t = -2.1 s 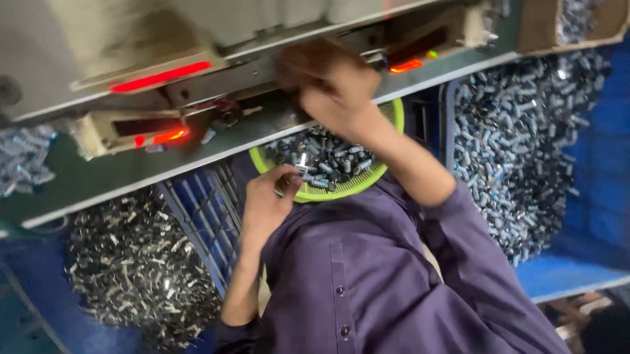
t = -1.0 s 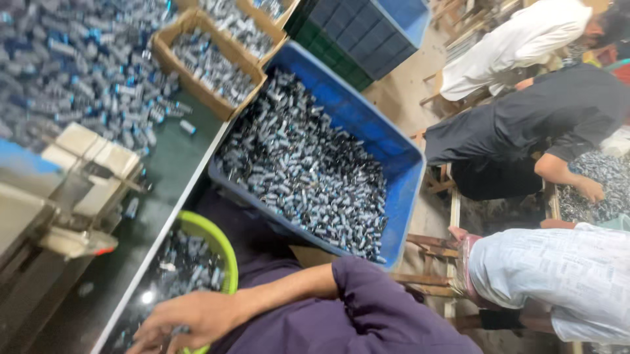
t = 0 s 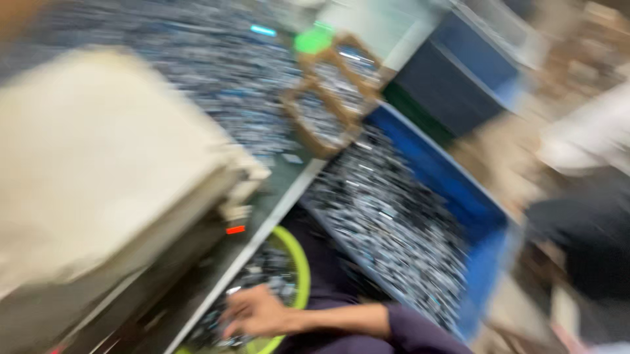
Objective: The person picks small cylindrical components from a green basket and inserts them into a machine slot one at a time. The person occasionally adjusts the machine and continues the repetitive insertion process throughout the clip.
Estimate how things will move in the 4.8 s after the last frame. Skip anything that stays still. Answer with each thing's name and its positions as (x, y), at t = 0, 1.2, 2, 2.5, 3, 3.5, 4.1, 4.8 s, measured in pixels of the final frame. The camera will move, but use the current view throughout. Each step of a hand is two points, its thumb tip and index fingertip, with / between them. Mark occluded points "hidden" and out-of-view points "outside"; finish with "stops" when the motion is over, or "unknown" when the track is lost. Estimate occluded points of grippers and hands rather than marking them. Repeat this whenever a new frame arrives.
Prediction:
small grey-blue cylindrical component: hidden (220, 332) (231, 302) hidden hidden hidden hidden hidden
left hand: (234, 337)/(226, 333) (217, 335)/(216, 333) outside (231, 347)/(224, 338) (222, 339)/(216, 338) (228, 334)/(225, 336) (231, 323)/(228, 322) (241, 327)/(234, 324)
right hand: (229, 330)/(228, 317) (225, 329)/(212, 326) (234, 306)/(237, 293) (172, 238)/(150, 237) (240, 324)/(227, 329) (229, 304)/(225, 294) (247, 307)/(240, 296) (254, 293)/(255, 280)

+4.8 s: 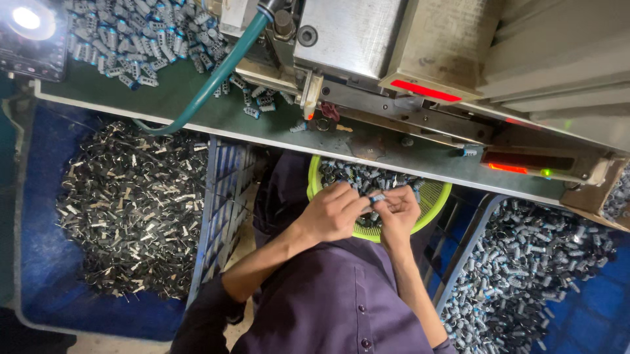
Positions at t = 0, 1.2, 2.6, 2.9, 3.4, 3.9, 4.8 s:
small grey-blue cylindrical component: (376, 199) (454, 140) hidden hidden hidden hidden hidden
small grey-blue cylindrical component: hidden hidden (360, 204) (370, 205) (389, 185) hidden hidden
left hand: (363, 207)/(367, 201) (359, 202)/(353, 210) (357, 210)/(354, 200) (351, 207)/(361, 205) (266, 300)/(282, 306) (340, 206)/(340, 197) (341, 199)/(345, 194)
right hand: (377, 198)/(389, 194) (444, 110)/(455, 109) (366, 212)/(369, 206) (366, 209)/(381, 202) (388, 189)/(406, 186) (403, 117)/(400, 101) (356, 210)/(366, 200)

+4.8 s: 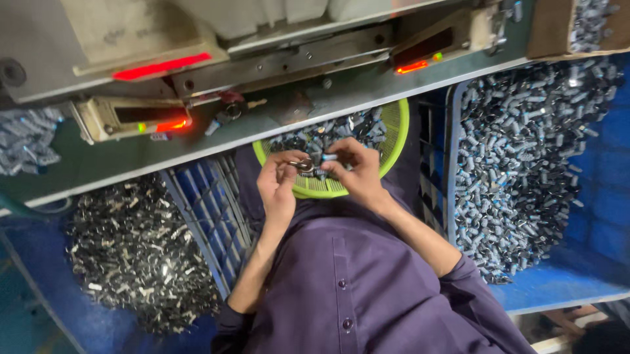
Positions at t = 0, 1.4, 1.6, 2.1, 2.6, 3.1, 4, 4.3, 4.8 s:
small grey-blue cylindrical component: (329, 157) (365, 130) (358, 143) hidden hidden hidden hidden hidden hidden
small grey-blue cylindrical component: hidden hidden hidden hidden (322, 156) (309, 167) (321, 162) (337, 150) (347, 141)
left hand: (296, 164)/(298, 158) (328, 163)/(324, 140) (324, 158)/(324, 151) (320, 157)/(324, 154) (331, 165)/(332, 152) (317, 174)/(315, 155) (303, 171)/(305, 164) (293, 189)/(300, 182) (301, 166)/(300, 164)
right hand: (321, 166)/(326, 150) (363, 130)/(384, 125) (354, 141)/(375, 136) (295, 24)/(292, 24) (298, 17)/(291, 25) (336, 152)/(327, 145) (327, 162)/(337, 152) (340, 147)/(344, 145) (348, 142)/(359, 135)

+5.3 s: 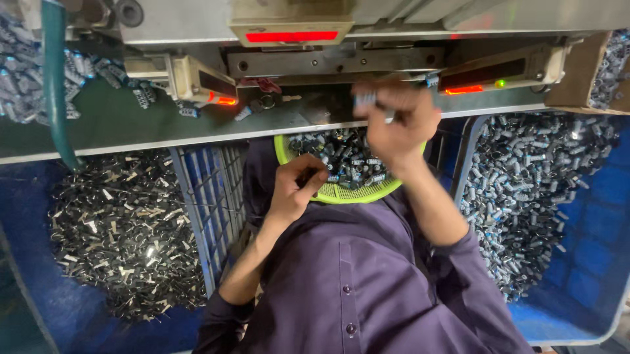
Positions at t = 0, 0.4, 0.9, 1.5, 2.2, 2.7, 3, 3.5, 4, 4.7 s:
small grey-blue cylindrical component: hidden hidden (327, 169) (347, 142) hidden hidden hidden hidden hidden hidden
small grey-blue cylindrical component: hidden hidden hidden hidden hidden hidden hidden hidden (326, 155) (345, 21)
left hand: (327, 173)/(324, 175) (319, 173)/(317, 175) (323, 175)/(319, 164) (251, 225)/(258, 210) (341, 165)/(343, 142) (324, 154)/(331, 142) (325, 140)/(332, 128) (317, 137)/(318, 125) (319, 172)/(316, 167) (338, 167)/(335, 159)
right hand: (372, 98)/(387, 94) (361, 55)/(347, 46) (332, 172)/(331, 165) (343, 146)/(357, 137) (365, 45)/(356, 40) (348, 91)/(343, 77) (330, 149)/(329, 140) (334, 157)/(328, 149) (322, 153)/(332, 144) (365, 19)/(365, 14)

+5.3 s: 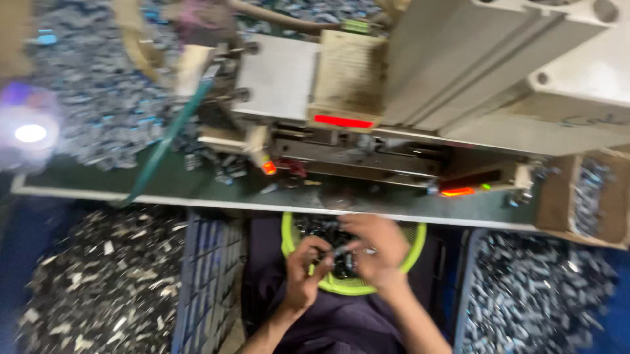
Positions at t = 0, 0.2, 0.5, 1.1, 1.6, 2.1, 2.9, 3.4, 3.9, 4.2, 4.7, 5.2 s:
small grey-blue cylindrical component: (339, 251) (345, 262) (341, 252) (380, 198) hidden hidden hidden hidden hidden hidden hidden hidden
left hand: (332, 259)/(330, 254) (334, 265)/(332, 252) (337, 255)/(335, 248) (266, 278)/(271, 274) (317, 250)/(312, 244) (317, 254)/(327, 244) (176, 127)/(144, 102) (305, 197)/(313, 199) (344, 159)/(346, 149) (340, 161)/(340, 155) (335, 157)/(341, 152) (346, 172)/(357, 167)
right hand: (355, 233)/(352, 225) (341, 264)/(343, 253) (346, 258)/(345, 248) (383, 199)/(396, 200) (368, 152)/(363, 145) (375, 238)/(371, 238) (344, 293)/(331, 279) (340, 294)/(334, 283) (347, 286)/(342, 276) (342, 294)/(337, 284) (342, 292)/(336, 283) (347, 290)/(333, 273)

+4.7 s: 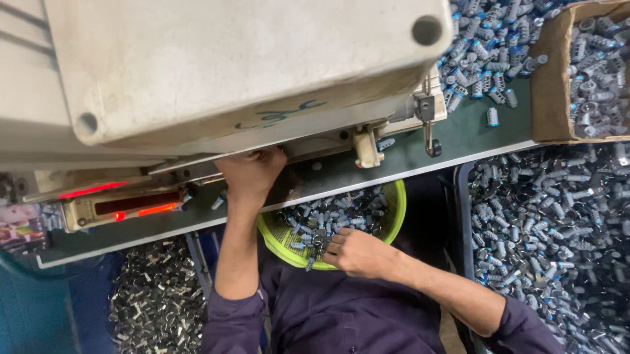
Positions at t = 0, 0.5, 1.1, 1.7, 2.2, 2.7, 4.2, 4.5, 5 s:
left hand: (264, 144)/(265, 138) (272, 159)/(278, 151) (339, 241)/(332, 245) (227, 148)/(224, 141) (232, 156)/(227, 157) (229, 155)/(225, 155) (241, 153)/(240, 136) (260, 136)/(255, 122) (255, 132)/(251, 125)
right hand: (339, 265)/(330, 258) (342, 262)/(322, 251) (349, 236)/(347, 234) (346, 234)/(340, 233) (344, 241)/(343, 236) (344, 243)/(342, 238) (345, 252)/(338, 247) (349, 250)/(340, 245) (350, 247)/(341, 242)

